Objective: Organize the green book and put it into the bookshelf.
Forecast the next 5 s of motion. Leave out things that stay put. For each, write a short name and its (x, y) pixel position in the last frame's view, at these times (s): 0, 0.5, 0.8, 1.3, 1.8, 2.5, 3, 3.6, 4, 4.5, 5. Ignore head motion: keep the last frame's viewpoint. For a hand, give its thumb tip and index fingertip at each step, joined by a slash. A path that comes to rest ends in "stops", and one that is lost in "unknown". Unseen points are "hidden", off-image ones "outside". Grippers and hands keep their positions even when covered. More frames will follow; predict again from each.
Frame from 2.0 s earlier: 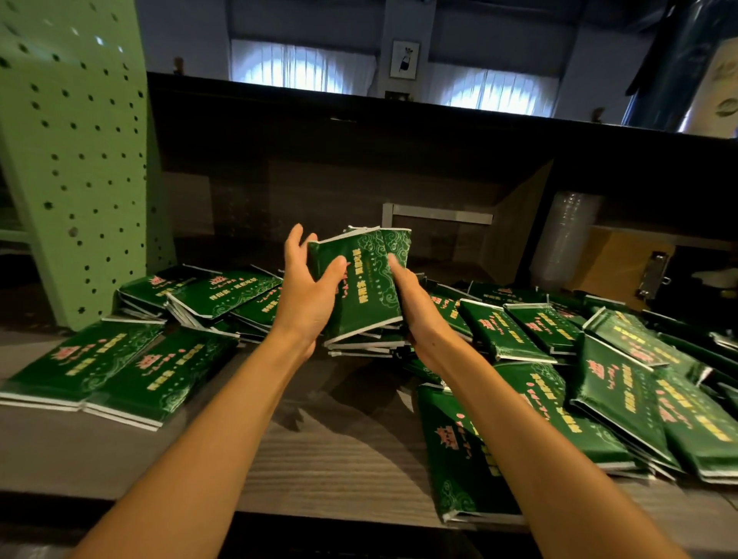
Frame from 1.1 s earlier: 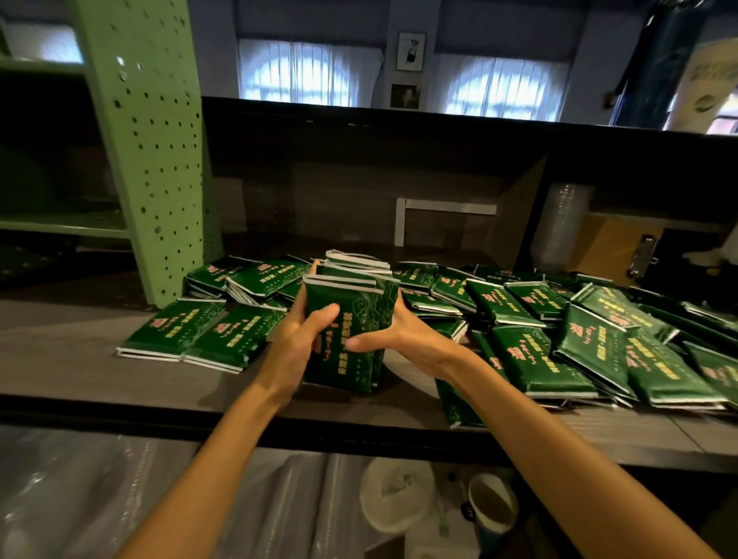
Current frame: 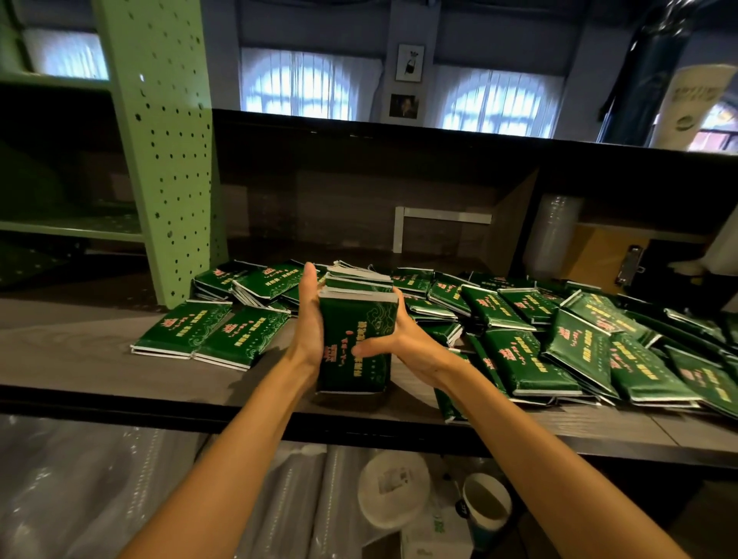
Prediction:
stack of green booklets: (355, 337) (369, 339) (372, 339) (374, 334) (339, 262) (112, 183) (56, 174) (142, 199) (151, 206) (149, 205) (117, 189)
left hand: (315, 265)/(374, 289) (358, 294)/(349, 274) (367, 307)/(350, 279) (364, 354)/(364, 293) (341, 252)/(345, 259) (99, 169)/(125, 171) (41, 155)/(54, 163) (134, 176)/(133, 181) (140, 168)/(148, 193) (112, 167)/(138, 199) (66, 139)/(73, 143)
right hand: (354, 361)/(369, 292) (371, 369)/(380, 298) (368, 373)/(381, 302) (385, 363)/(386, 303) (342, 263)/(341, 270) (214, 194)/(217, 216) (151, 223)/(182, 214) (147, 239)/(186, 226) (152, 239)/(188, 224) (146, 237)/(183, 223) (203, 232)/(216, 227)

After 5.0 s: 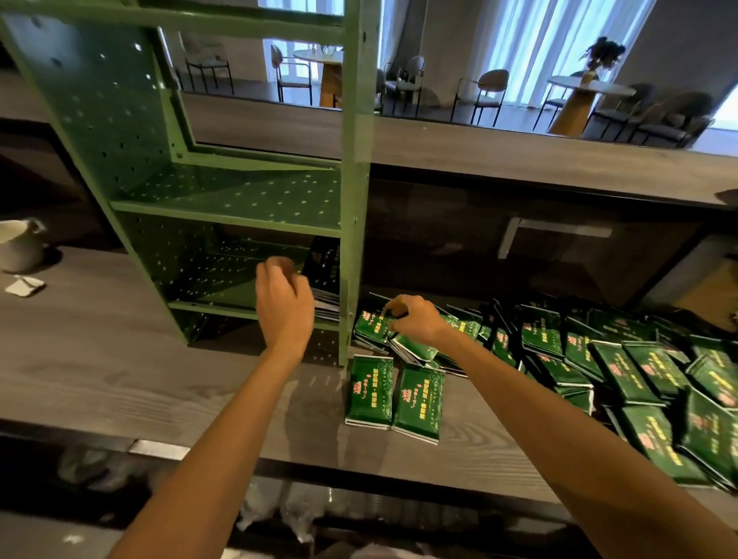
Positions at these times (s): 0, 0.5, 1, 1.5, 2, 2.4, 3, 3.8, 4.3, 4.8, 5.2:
stack of green booklets: hidden hidden (515, 350) (505, 350) (530, 329) (583, 324) (562, 336) (546, 347) (546, 345) (569, 334) (563, 336)
green booklet: hidden hidden hidden hidden hidden hidden hidden hidden hidden (527, 364) (498, 349)
left hand: (292, 271)/(290, 264) (519, 342)/(513, 347) (517, 352)/(493, 346) (496, 342)/(499, 355) (503, 331)/(511, 338) (511, 344)/(508, 354) (491, 339)/(492, 345) (499, 333)/(500, 333) (489, 335)/(492, 326) (540, 366)/(524, 358) (515, 360)/(497, 342)
right hand: (391, 327)/(388, 306) (563, 365)/(545, 351) (572, 377)/(556, 358) (545, 356)/(533, 340) (551, 343)/(542, 352) (595, 338)/(585, 340) (578, 344)/(572, 339) (549, 360)/(544, 363) (557, 352)/(553, 343) (580, 342)/(575, 333) (575, 343)/(570, 334)

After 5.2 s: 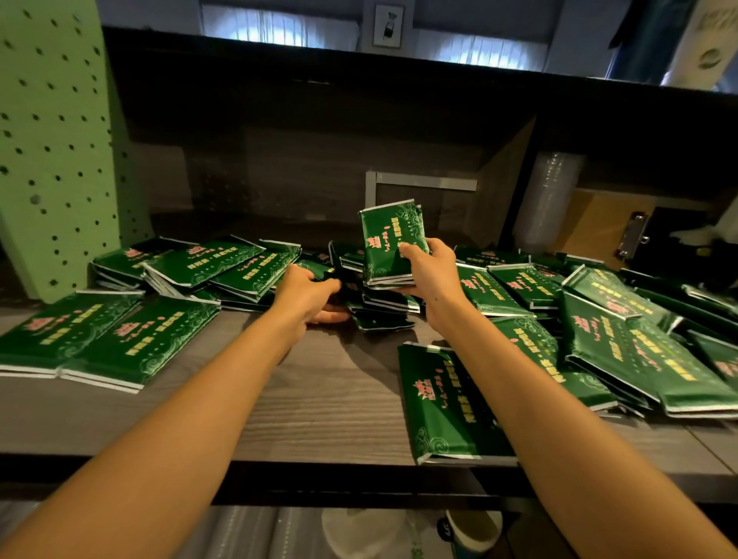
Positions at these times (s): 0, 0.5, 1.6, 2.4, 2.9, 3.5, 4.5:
stack of green booklets: (392, 243) (393, 245) (400, 244) (397, 247) (379, 247) (414, 241) (384, 247)
green booklet: (317, 280) (302, 260) hidden hidden hidden hidden hidden
green booklet: hidden hidden (343, 294) (350, 235) hidden hidden hidden
left hand: (337, 289)/(320, 276) (263, 235)/(266, 213) (337, 283)/(325, 279) (315, 233)/(321, 225) (325, 246)/(325, 238) (315, 270)/(322, 261) (320, 237)/(323, 232)
right hand: (403, 245)/(402, 240) (405, 244)/(408, 239) (401, 253)/(414, 245) (385, 254)/(408, 248) (377, 256)/(394, 246) (411, 244)/(434, 243) (372, 249)/(392, 251)

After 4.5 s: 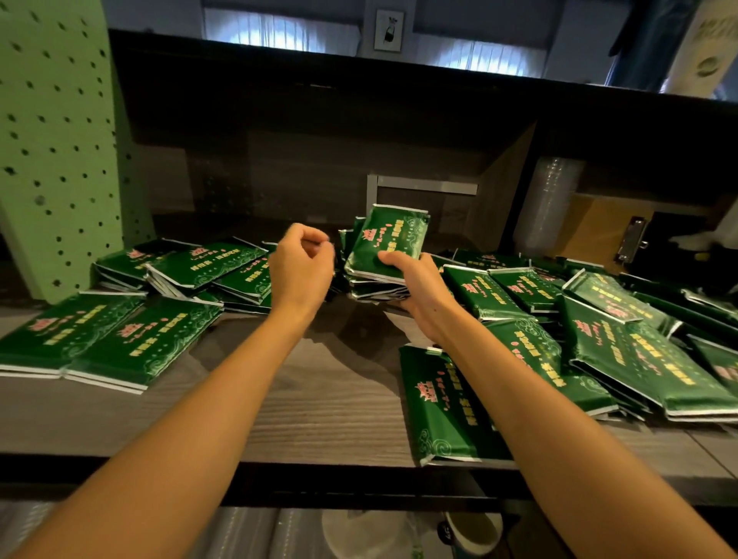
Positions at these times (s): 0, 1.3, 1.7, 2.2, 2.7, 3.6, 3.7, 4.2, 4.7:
stack of green booklets: (386, 250) (390, 254) (366, 267) (388, 259) (386, 261) (394, 260) (369, 263) (343, 257) (344, 252)
green booklet: (250, 277) (347, 253) hidden hidden hidden hidden hidden hidden hidden
green booklet: hidden (255, 288) (255, 288) (271, 294) (286, 299) (359, 251) (361, 253) hidden hidden
green booklet: hidden (204, 269) (204, 269) (204, 269) (204, 269) (204, 269) (204, 269) (204, 269) (180, 271)
left hand: (323, 239)/(326, 235) (325, 249)/(308, 204) (346, 259)/(302, 209) (274, 289)/(278, 292) (303, 300)/(263, 265) (333, 246)/(326, 236) (335, 247)/(327, 235) (246, 266)/(221, 236) (258, 290)/(242, 268)
right hand: (374, 253)/(394, 254) (365, 260)/(373, 260) (355, 251)/(354, 264) (375, 261)/(398, 256) (370, 264)/(398, 254) (371, 254)/(367, 260) (392, 242)/(363, 256) (333, 265)/(343, 262) (332, 261)/(351, 253)

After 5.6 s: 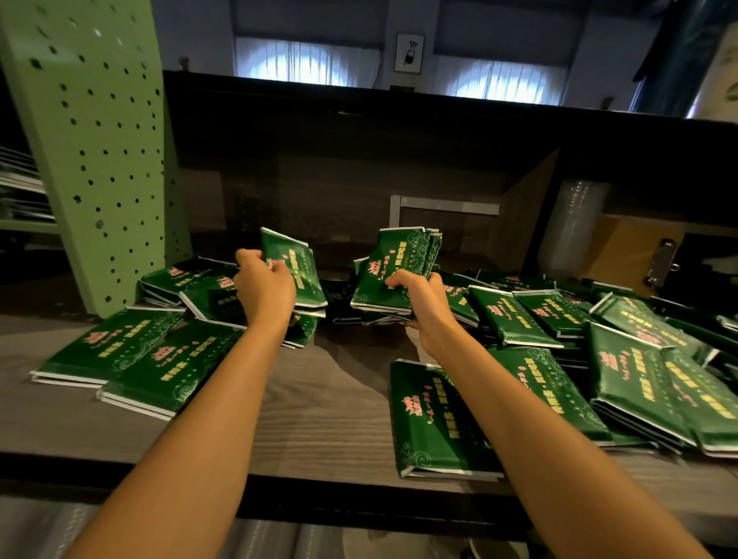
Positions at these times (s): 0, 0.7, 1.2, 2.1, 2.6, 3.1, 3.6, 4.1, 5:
stack of green booklets: (395, 273) (371, 280) (390, 274) (404, 264) (364, 268) (324, 311) (337, 333) (349, 328) (343, 283)
green booklet: (294, 271) (364, 271) hidden hidden hidden hidden hidden hidden hidden
green booklet: (297, 328) (297, 328) (301, 315) (348, 253) hidden hidden hidden hidden hidden
left hand: (275, 257)/(263, 254) (353, 271)/(350, 253) (284, 307)/(276, 286) (346, 251)/(345, 237) (372, 267)/(360, 266) (329, 312)/(314, 266) (265, 243)/(357, 280) (352, 291)/(343, 264) (345, 282)/(328, 255)
right hand: (386, 279)/(419, 271) (370, 247)/(382, 264) (382, 279)/(409, 273) (386, 274)/(417, 262) (362, 271)/(366, 269) (332, 346)/(318, 301) (345, 361)/(348, 283) (359, 345)/(358, 286) (353, 300)/(356, 272)

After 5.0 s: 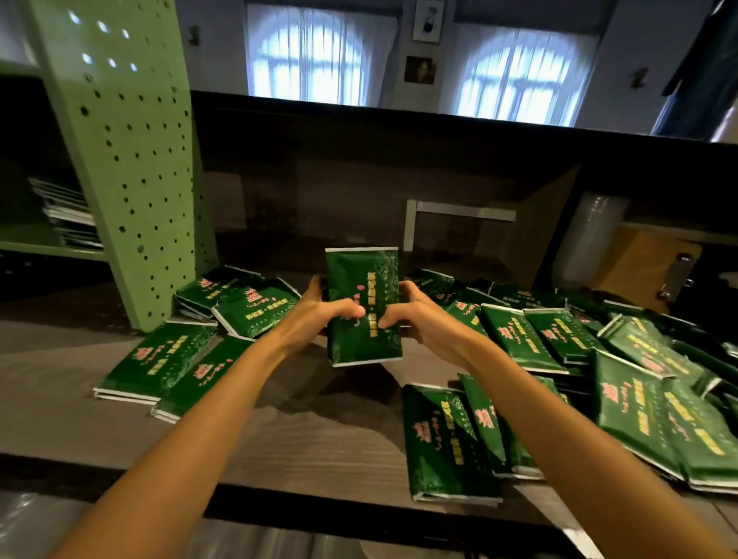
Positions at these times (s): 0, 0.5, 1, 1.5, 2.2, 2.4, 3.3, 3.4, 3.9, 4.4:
stack of green booklets: (363, 305) (292, 227) outside outside (68, 212) (73, 216) (20, 178) (20, 178) (20, 178) hidden
left hand: (367, 313)/(350, 279) (303, 187)/(295, 211) outside outside (60, 179)/(50, 188) (64, 182)/(61, 193) outside outside (325, 283)/(331, 284) (432, 380)/(418, 371)
right hand: (373, 325)/(375, 295) (310, 223)/(314, 222) (122, 213)/(109, 193) (50, 211)/(78, 193) (68, 198)/(95, 182) (70, 200)/(98, 182) (66, 208)/(85, 222) (109, 229)/(131, 242) (409, 314)/(409, 298) (479, 361)/(468, 342)

